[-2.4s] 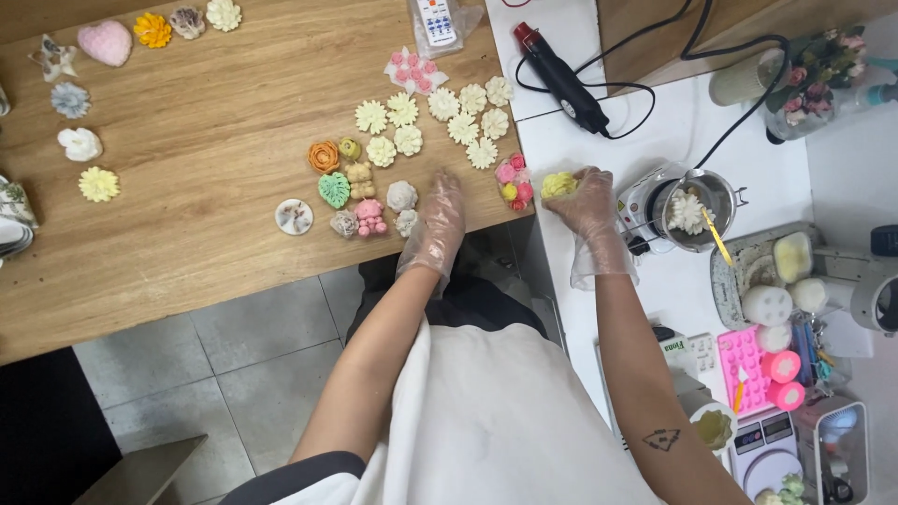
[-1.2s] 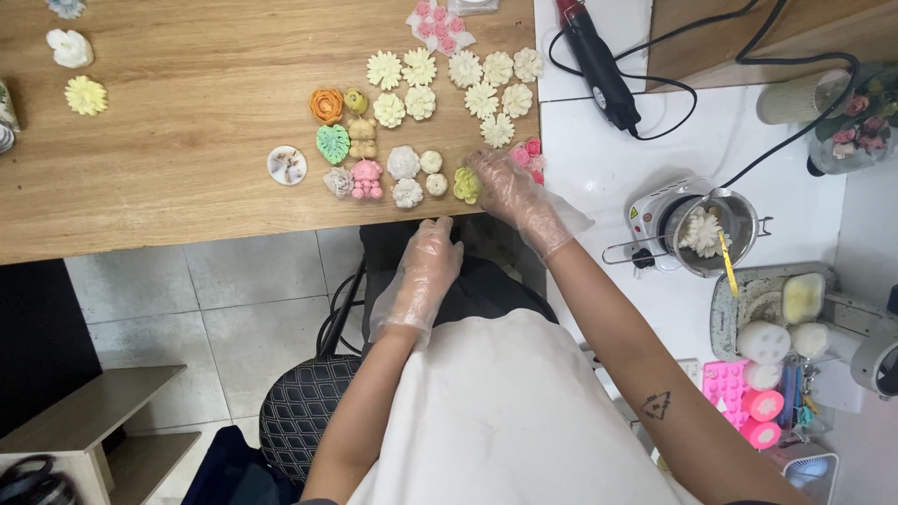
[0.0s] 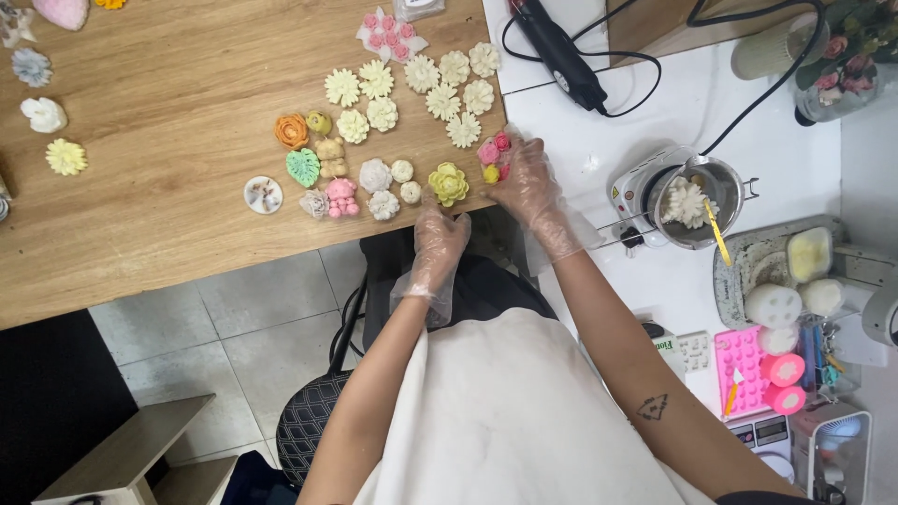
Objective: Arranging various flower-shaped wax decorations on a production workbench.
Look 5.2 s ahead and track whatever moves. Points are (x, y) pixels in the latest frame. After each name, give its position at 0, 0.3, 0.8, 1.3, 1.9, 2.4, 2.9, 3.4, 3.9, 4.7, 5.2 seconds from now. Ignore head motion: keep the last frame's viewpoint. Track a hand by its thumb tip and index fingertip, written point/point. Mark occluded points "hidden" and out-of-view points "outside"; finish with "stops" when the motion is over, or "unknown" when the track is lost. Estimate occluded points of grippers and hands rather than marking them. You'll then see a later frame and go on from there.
round marbled wax disc: (262, 194) (262, 194) (262, 194) (262, 194) (262, 194) (262, 194) (262, 194) (262, 194) (262, 194) (267, 186) (243, 165)
small yellow wax flower: (491, 174) (486, 185) (497, 184) (499, 181) (493, 187) (468, 171) stops
small pink wax flower: (487, 151) (479, 164) (479, 176) (469, 153) stops
small hot-pink wax rosebud: (501, 142) (490, 151) (474, 159) (471, 164) (481, 140) stops
left hand: (466, 217)/(430, 188) (466, 216)/(435, 183) (465, 220)/(428, 183) (466, 222)/(425, 187) (468, 220)/(434, 187) (473, 219)/(442, 185) (474, 221)/(435, 185) (477, 222)/(438, 183) (427, 220)/(413, 202) (268, 203)/(245, 187) (238, 178)/(239, 183)
right hand: (481, 200)/(511, 128) (486, 199)/(502, 139) (505, 182)/(480, 146) (501, 186)/(475, 150) (484, 197)/(512, 155) (486, 208)/(512, 174) (489, 207)/(508, 156) (492, 201)/(513, 152) (488, 212)/(528, 174) (454, 184)/(484, 163) (400, 192)/(421, 168)

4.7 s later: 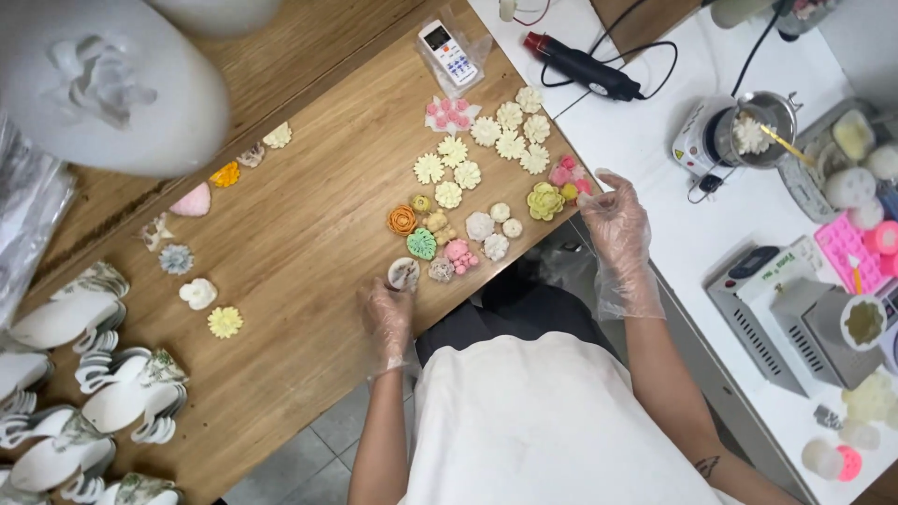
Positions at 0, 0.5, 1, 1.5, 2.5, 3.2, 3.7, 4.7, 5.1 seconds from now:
round marbled wax disc: (403, 274) (383, 263) (483, 218) (490, 187) (461, 188) stops
pink and white wax rose bouquet: (450, 114) (450, 114) (450, 114) (450, 114) (418, 111) (437, 99) (571, 219) (560, 203) (568, 194)
left hand: (409, 286)/(386, 281) (385, 274)/(382, 280) (463, 246)/(455, 240) (438, 231)/(427, 222) (407, 109)/(399, 91) (414, 113)/(414, 100) (555, 206)/(550, 195) (513, 187)/(529, 197) (519, 202)/(539, 209)
right hand: (581, 203)/(600, 176) (543, 226)/(553, 200) (493, 221)/(493, 212) (500, 188)/(503, 178) (572, 242)/(577, 226) (569, 219)/(569, 205) (630, 189)/(603, 186) (599, 232)/(589, 209) (590, 236)/(587, 212)

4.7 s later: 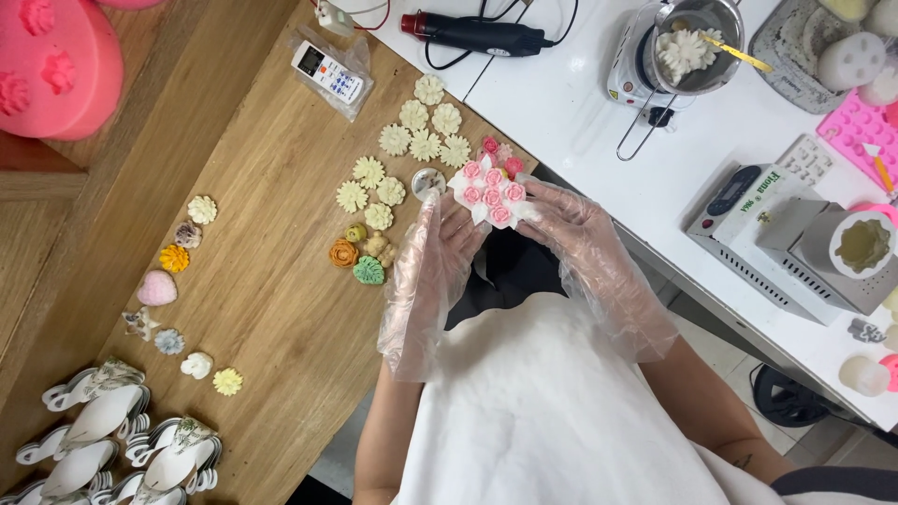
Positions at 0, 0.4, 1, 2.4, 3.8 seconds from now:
pink and white wax rose bouquet: (491, 192) (499, 178) (521, 163) (519, 125) (481, 132)
left hand: (428, 203)/(461, 194) (438, 217)/(474, 203) (445, 229)/(476, 213) (435, 232)/(459, 218) (311, 242)/(344, 252)
right hand: (535, 213)/(525, 186) (536, 213)/(530, 184) (551, 199)/(550, 174) (540, 137)/(544, 126) (546, 228)/(541, 223)

